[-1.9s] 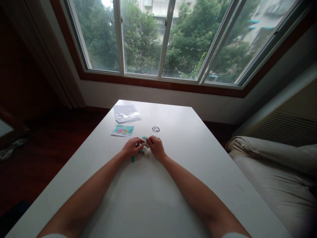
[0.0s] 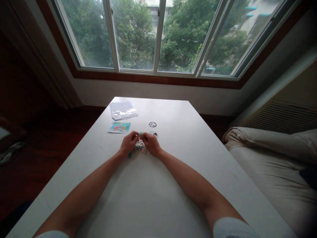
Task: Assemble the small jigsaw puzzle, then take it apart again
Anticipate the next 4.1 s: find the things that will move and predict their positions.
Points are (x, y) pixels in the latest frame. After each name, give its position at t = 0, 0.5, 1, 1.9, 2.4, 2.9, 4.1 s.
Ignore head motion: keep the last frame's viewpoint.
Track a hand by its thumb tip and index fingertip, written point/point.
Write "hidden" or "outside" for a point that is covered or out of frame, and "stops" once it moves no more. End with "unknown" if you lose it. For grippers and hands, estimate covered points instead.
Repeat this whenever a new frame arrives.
left hand: (138, 138)/(139, 137) (139, 139)/(140, 139) (141, 140)/(140, 140) (131, 133)/(133, 134) (132, 135)/(134, 136) (135, 137)/(137, 138) (139, 139)/(139, 139)
right hand: (142, 138)/(143, 141) (144, 138)/(143, 138) (145, 138)/(143, 138) (137, 155)/(132, 149) (136, 150)/(135, 144) (145, 135)/(144, 138) (144, 139)/(142, 137)

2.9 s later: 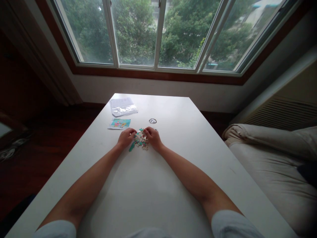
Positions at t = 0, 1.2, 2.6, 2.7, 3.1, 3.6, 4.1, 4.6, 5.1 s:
left hand: (135, 133)/(137, 134) (139, 134)/(139, 134) (138, 135)/(139, 135) (138, 136)/(139, 135) (137, 136)/(138, 137) (135, 135)/(137, 135) (134, 135)/(136, 134) (146, 148)/(147, 136) (142, 142)/(144, 137)
right hand: (144, 130)/(144, 133) (144, 134)/(142, 133) (142, 134)/(142, 135) (143, 134)/(142, 134) (143, 133)/(142, 133) (145, 133)/(143, 130) (143, 143)/(140, 136) (159, 125)/(157, 125) (151, 134)/(149, 134)

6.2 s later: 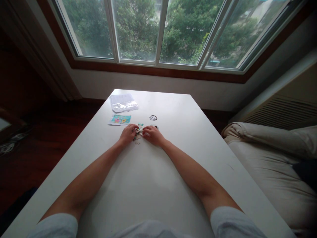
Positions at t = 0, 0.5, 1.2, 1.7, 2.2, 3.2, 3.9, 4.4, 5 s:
small turquoise jigsaw puzzle pieces: (139, 133) (140, 133) (138, 136) (138, 136) (139, 135) (134, 137) (136, 137) (141, 137) (141, 139)
left hand: (135, 130)/(139, 128) (140, 135)/(143, 133) (135, 130)/(138, 130) (135, 130)/(138, 130) (137, 132)/(140, 132) (125, 122)/(131, 122) (132, 126)/(134, 126) (136, 130)/(138, 130) (137, 132)/(139, 126)
right hand: (143, 135)/(143, 135) (147, 131)/(146, 131) (142, 139)/(142, 138) (142, 137)/(142, 137) (145, 131)/(143, 130) (136, 145)/(135, 138) (142, 134)/(140, 134) (147, 131)/(143, 131) (142, 136)/(140, 136)

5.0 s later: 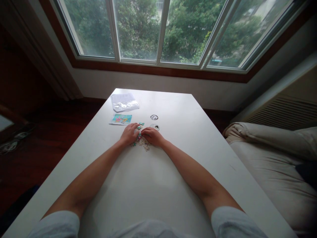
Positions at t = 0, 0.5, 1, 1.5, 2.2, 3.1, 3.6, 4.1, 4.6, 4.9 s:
left hand: (138, 132)/(140, 125) (144, 138)/(146, 132) (148, 144)/(152, 137) (144, 137)/(144, 131) (141, 132)/(144, 131) (141, 129)/(143, 129) (142, 130)/(143, 131) (143, 132)/(144, 131) (141, 128)/(144, 128) (138, 130)/(143, 126)
right hand: (143, 135)/(141, 136) (153, 126)/(150, 126) (155, 126)/(151, 126) (154, 127)/(150, 126) stops

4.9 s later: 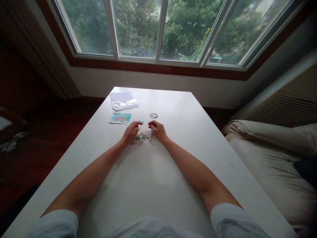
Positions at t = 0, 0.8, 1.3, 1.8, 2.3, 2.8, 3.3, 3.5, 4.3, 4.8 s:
small turquoise jigsaw puzzle pieces: (142, 137) (135, 139) (134, 139) (139, 137) (143, 137) (140, 138) (138, 139) (140, 138) (143, 139) (139, 139)
left hand: (138, 128)/(142, 125) (126, 120)/(129, 120) (133, 126)/(134, 126) (134, 144)/(138, 132) (135, 135)/(138, 136) (134, 127)/(137, 127) (137, 134)/(136, 133) (138, 140)/(141, 132) (136, 138)/(138, 136) (135, 138)/(137, 135)
right hand: (152, 126)/(148, 125) (138, 147)/(134, 134) (140, 135)/(137, 135) (148, 129)/(143, 125) (150, 125)/(149, 125) (148, 143)/(144, 132) (149, 134)/(145, 133) (151, 130)/(148, 129) (149, 127)/(148, 127) (140, 144)/(141, 134)

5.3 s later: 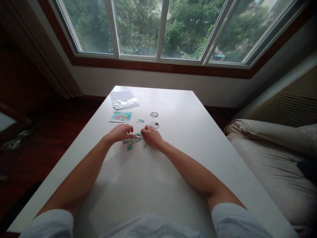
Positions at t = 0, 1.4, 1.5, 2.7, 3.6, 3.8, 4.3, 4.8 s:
small turquoise jigsaw puzzle pieces: (136, 139) (140, 138) (140, 138) (140, 137) (145, 139) (146, 138) (143, 134) (143, 134)
left hand: (133, 136)/(132, 134) (130, 141)/(133, 139) (131, 141)/(133, 139) (140, 149)/(140, 133) (144, 131)/(147, 126) (145, 134)/(148, 127) (141, 127)/(143, 122) (137, 124)/(140, 120)
right hand: (144, 135)/(142, 134) (143, 128)/(145, 133) (143, 129)/(145, 133) (145, 133)/(145, 133) (152, 133)/(151, 129) (153, 152)/(151, 136) (145, 138)/(145, 127) (151, 119)/(146, 117)

